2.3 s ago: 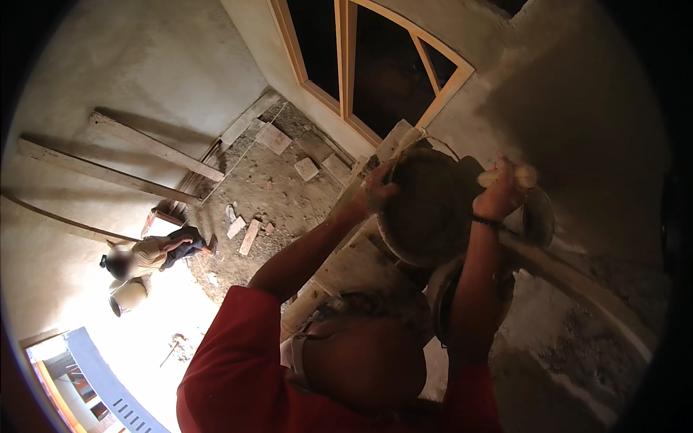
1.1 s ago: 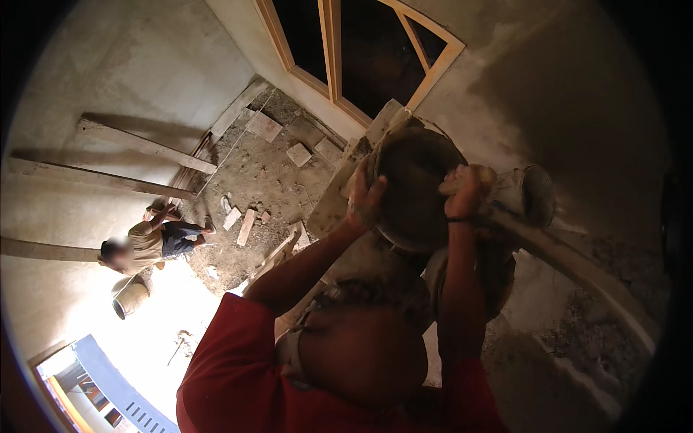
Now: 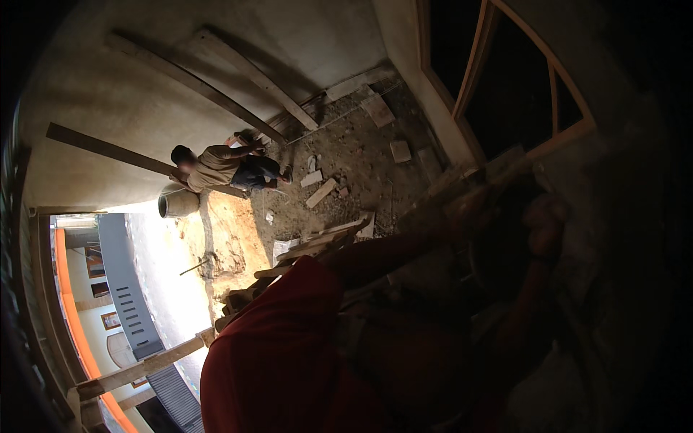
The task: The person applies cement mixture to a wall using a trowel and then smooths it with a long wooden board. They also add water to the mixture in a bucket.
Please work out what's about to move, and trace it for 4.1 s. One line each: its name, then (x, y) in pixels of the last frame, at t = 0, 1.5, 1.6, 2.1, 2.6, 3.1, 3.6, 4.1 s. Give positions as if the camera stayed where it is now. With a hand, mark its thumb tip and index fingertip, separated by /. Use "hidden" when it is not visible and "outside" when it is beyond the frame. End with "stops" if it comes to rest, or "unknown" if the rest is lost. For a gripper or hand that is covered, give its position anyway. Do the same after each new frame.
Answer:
trowel with wooden handle: (541, 211) hidden hidden (560, 215) (557, 262) (549, 288) (535, 272) hidden
left hand: (496, 213)/(490, 188) (493, 206)/(492, 188) (490, 212)/(491, 188) (489, 217)/(496, 195) (506, 210)/(509, 191) (485, 244)/(490, 218) (482, 253)/(479, 225) (478, 249)/(476, 222)
right hand: (539, 209)/(540, 202) (566, 213)/(562, 212) (552, 207)/(548, 208) (554, 215)/(555, 215) (566, 252)/(576, 251) (560, 289)/(558, 290) (539, 283)/(542, 282) (527, 311)/(528, 301)

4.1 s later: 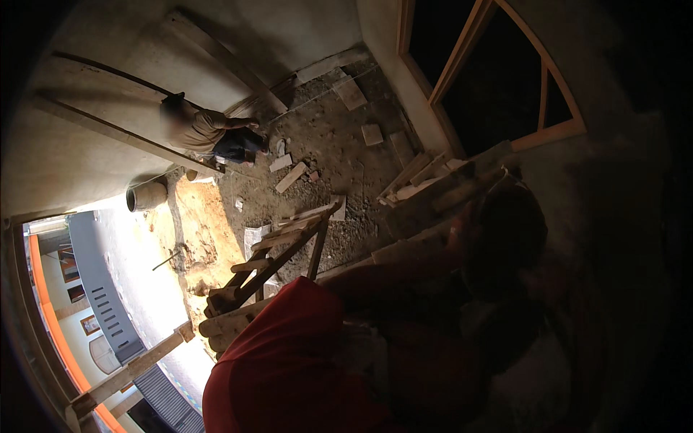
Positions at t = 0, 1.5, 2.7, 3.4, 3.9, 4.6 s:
trowel with wooden handle: hidden (513, 273) (532, 300) (535, 256) (525, 277) (506, 264)
left hand: (475, 225)/(473, 199) (494, 211)/(487, 187) (490, 217)/(481, 193) stops
right hand: (526, 285)/(524, 276) (513, 284)/(515, 277) (531, 318)/(549, 300) (539, 261)/(540, 260) (525, 286)/(527, 293) (508, 276)/(501, 276)

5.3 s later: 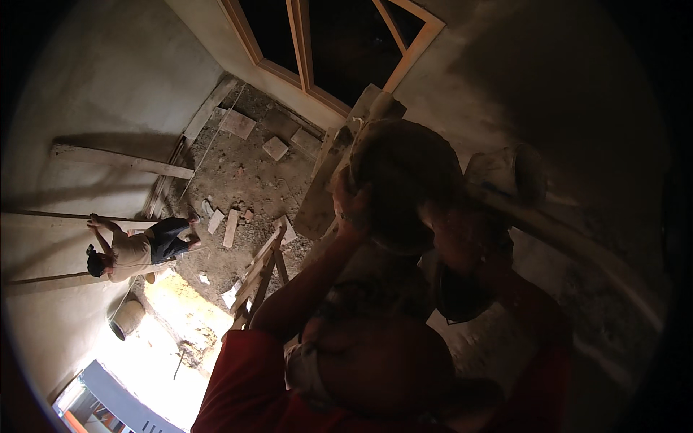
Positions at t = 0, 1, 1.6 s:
trowel with wooden handle: (428, 214) (435, 182) (433, 215)
right hand: (432, 225)/(430, 213) (434, 194)/(435, 192) (431, 224)/(430, 224)

